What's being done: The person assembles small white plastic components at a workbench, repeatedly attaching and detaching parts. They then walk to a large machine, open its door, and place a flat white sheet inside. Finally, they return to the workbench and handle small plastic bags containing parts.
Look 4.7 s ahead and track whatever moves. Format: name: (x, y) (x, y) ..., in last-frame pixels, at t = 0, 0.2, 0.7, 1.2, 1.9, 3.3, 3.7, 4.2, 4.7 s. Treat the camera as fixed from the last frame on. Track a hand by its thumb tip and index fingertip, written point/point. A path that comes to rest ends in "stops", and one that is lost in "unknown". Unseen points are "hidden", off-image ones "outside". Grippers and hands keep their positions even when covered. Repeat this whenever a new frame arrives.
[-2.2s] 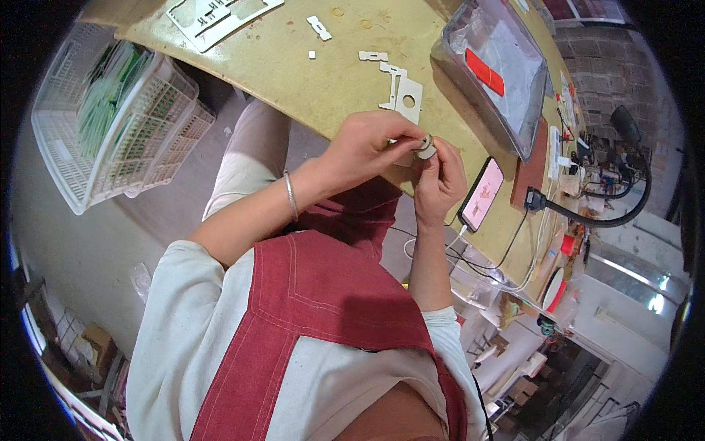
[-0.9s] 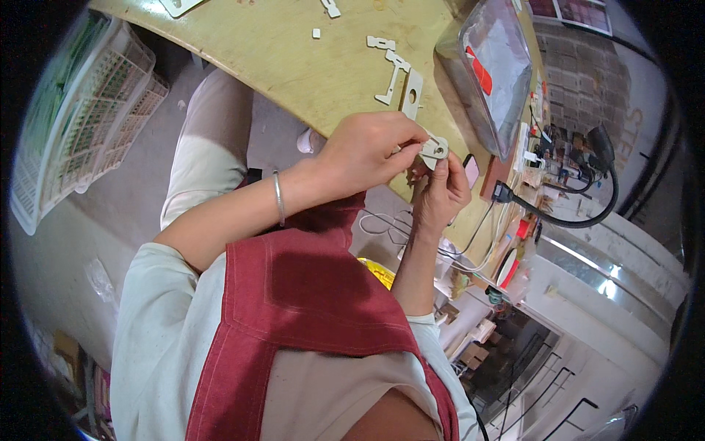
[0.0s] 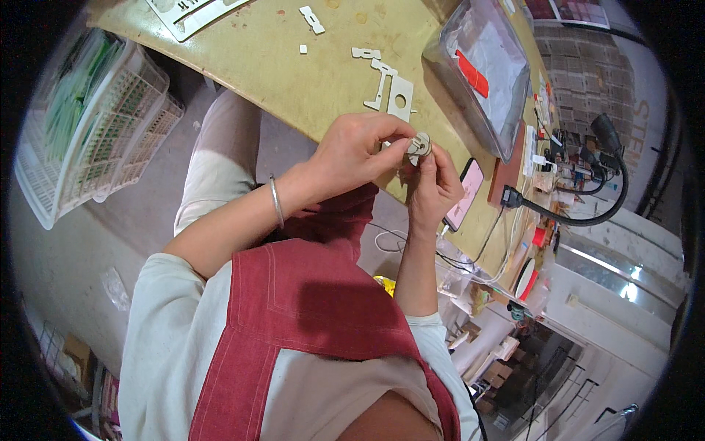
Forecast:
long white plate with round hole and brackets: (398, 114) (398, 107) (401, 111) (408, 126) (404, 129) (402, 168) stops
white round cam disc with tab: (419, 146) (416, 143) (410, 139) (399, 138) (400, 138) (442, 150) stops
left hand: (406, 143)/(408, 136) (401, 138)/(405, 130) (404, 164)/(423, 129) (389, 162)/(411, 128) (399, 163)/(409, 129) (428, 147)/(432, 139) stops
right hand: (426, 154)/(424, 142) (425, 153)/(425, 140) (420, 149)/(418, 139) (405, 149)/(412, 138) (400, 149)/(408, 139) (433, 155)/(440, 136) (428, 155)/(433, 136) stops

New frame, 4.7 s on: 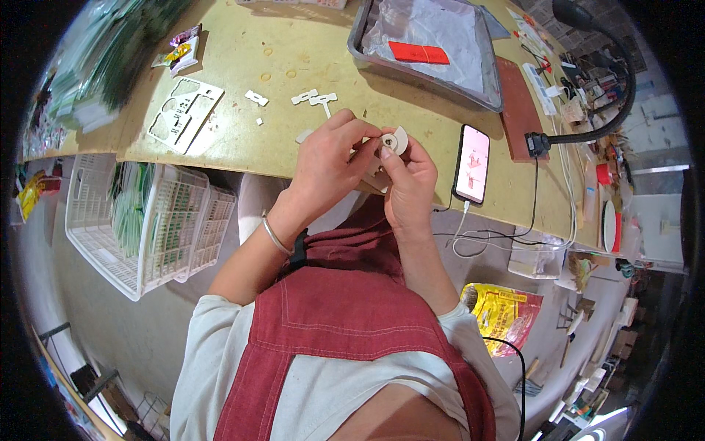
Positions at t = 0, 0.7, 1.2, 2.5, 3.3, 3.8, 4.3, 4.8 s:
long white plate with round hole and brackets: (369, 173) (363, 164) (369, 165) (371, 134) (373, 138) (364, 135) (371, 144) (356, 147)
white round cam disc with tab: (398, 140) (399, 139) (402, 140) (394, 147) (408, 138) (403, 132) (425, 140) (418, 138)
small white connector pin: hidden (337, 136) hidden (369, 150) hidden hidden (155, 248) (383, 147)
left hand: (372, 143)/(373, 136) (342, 138)/(356, 122) (352, 139)/(358, 133) (363, 158)/(371, 144) unknown
right hand: (384, 149)/(386, 131) (387, 148)/(389, 132) (388, 149)/(390, 130) (388, 155)/(400, 132) (396, 146)/(407, 126) (394, 142)/(402, 123) (412, 148)/(420, 129) (405, 146)/(406, 125)

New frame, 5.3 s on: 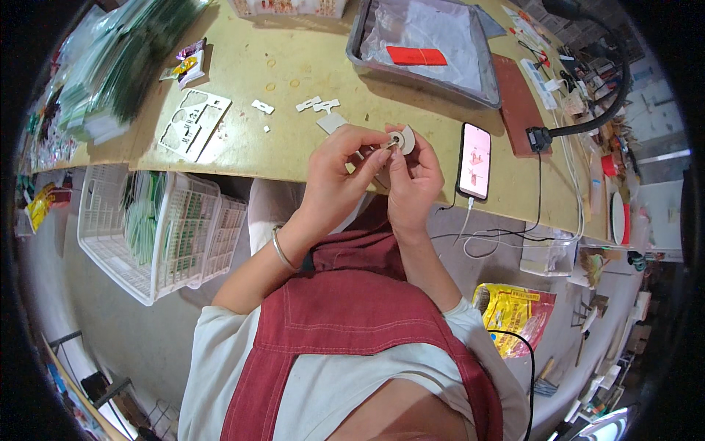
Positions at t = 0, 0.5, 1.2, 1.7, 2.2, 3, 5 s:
long white plate with round hole and brackets: (357, 151) (356, 157) (357, 168) (359, 135) (366, 144) (363, 144) (362, 149)
white round cam disc with tab: (405, 139) (407, 142) (406, 140) (377, 148) (367, 155) (365, 154) (353, 113)
small white connector pin: (391, 143) (390, 147) (390, 147) (365, 143) (363, 147) (355, 143) (383, 135)
left hand: (382, 154)/(384, 141) (387, 157)/(384, 146) (383, 160)/(382, 146) (355, 136)/(365, 134) (355, 140)/(364, 140) (342, 137)/(352, 137) (343, 118)/(340, 125)
right hand: (393, 147)/(400, 126) (394, 150)/(397, 131) (395, 147)/(391, 130) (373, 157)/(382, 136) (378, 161)/(376, 151) (380, 155)/(376, 150) (388, 137)/(387, 131)

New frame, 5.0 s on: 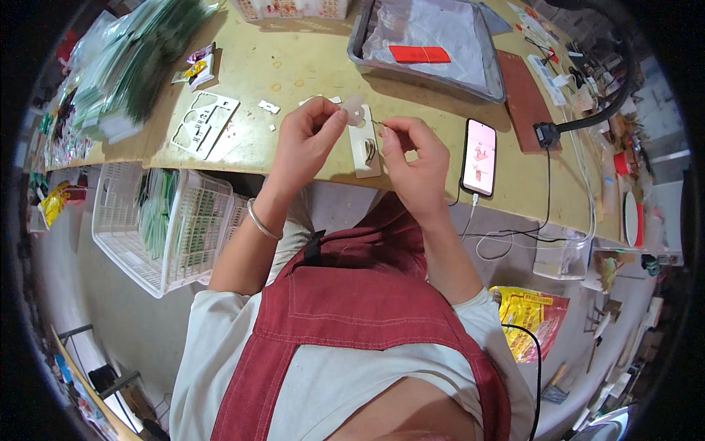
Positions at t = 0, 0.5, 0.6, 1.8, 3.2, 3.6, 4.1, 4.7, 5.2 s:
white round cam disc with tab: (352, 109) (363, 121) (364, 121) (369, 124) (403, 161) (398, 163) (389, 169) (374, 168) (366, 166)
small white connector pin: (381, 130) (369, 129) (371, 129) hidden (316, 163) (324, 157) (347, 160) (359, 157) (357, 160)
left hand: (342, 114)/(340, 121) (352, 127)/(345, 133) (352, 126)/(347, 132) (362, 144)/(354, 141) (316, 164)/(331, 147) (317, 156)/(327, 134) (334, 163)/(337, 142) (346, 163)/(346, 144) (346, 164)/(345, 145)
right hand: (386, 132)/(385, 126) (381, 137)/(381, 128) (382, 139)/(382, 130) (379, 141)/(383, 134) (392, 169)/(414, 139) (388, 172)/(407, 141) (381, 177)/(393, 150) (375, 173)/(375, 149) (372, 173)/(367, 147)

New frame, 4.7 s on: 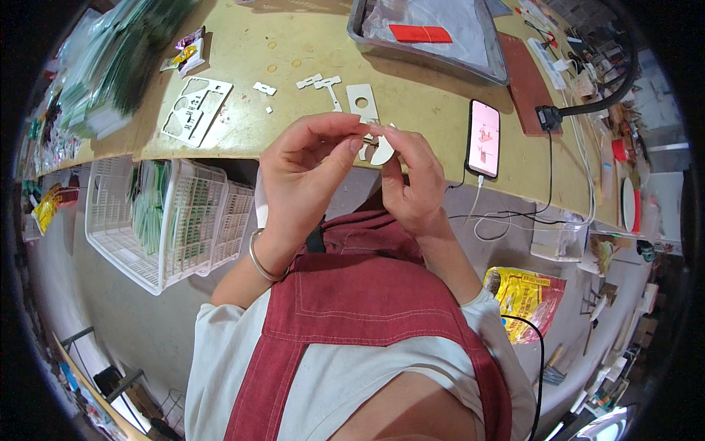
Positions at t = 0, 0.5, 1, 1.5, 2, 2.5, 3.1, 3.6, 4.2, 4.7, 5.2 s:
white round cam disc with tab: (382, 149) (374, 147) (365, 137) (358, 137) (359, 146) (362, 145) (373, 151) (373, 148) (374, 147) (372, 151) (366, 158)
small white connector pin: (368, 138) (365, 141) (361, 140) (358, 144) (356, 148) (354, 151) (364, 158) (364, 155) (364, 153) (363, 158) (357, 163)
left hand: (354, 144)/(354, 123) (353, 146)/(352, 125) (350, 136)/(345, 123) (343, 136)/(347, 128) (343, 146)/(352, 139) (346, 153)/(348, 137) (361, 165)/(358, 154) (359, 161)/(359, 151) (359, 164)/(359, 148) (360, 168)/(357, 156) (355, 170)/(351, 163)
right hand: (382, 155)/(385, 129) (378, 154)/(377, 127) (377, 152)/(372, 120) (375, 148)/(369, 136) (377, 160)/(365, 143) (380, 158)/(371, 140) (384, 157)/(378, 145) (387, 152)/(379, 143) (385, 153)/(380, 144) (385, 157)/(380, 148) (379, 162)/(375, 153)

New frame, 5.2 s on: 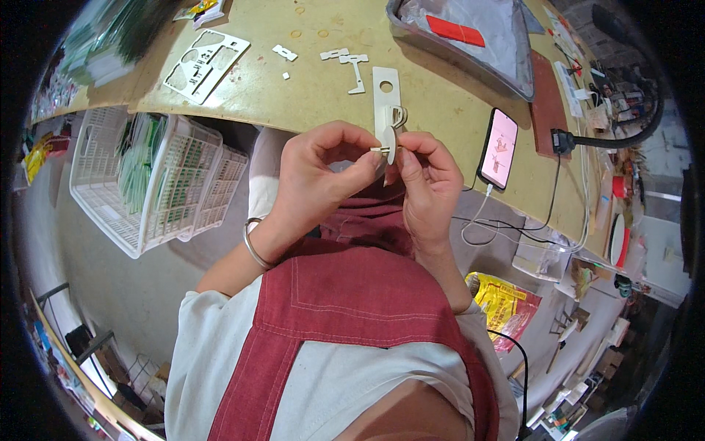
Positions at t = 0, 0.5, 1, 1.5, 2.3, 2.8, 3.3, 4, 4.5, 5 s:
white round cam disc with tab: (389, 146) (386, 143) (394, 144) (402, 148) (392, 146) (382, 156) (385, 156) (399, 149) (412, 144) (403, 144)
small white connector pin: (379, 150) (372, 145) (386, 149) (392, 155) (378, 150) hidden hidden (395, 152) (405, 148) hidden
left hand: (376, 156)/(372, 148) (370, 148)/(373, 141) (384, 156)/(379, 142) (391, 162)/(387, 145) (376, 155)/(378, 147) (372, 167)/(378, 155) (372, 171)/(377, 160) (388, 160)/(387, 156) (400, 153)/(391, 147) (391, 149)/(394, 149)
right hand: (402, 153)/(398, 142) (396, 155)/(396, 146) (408, 154)/(403, 139) (414, 159)/(411, 140) (402, 156)/(398, 146) (399, 164)/(397, 154) (402, 165)/(397, 154) (412, 152)/(406, 147) (420, 153)/(417, 141) (410, 160)/(410, 148)

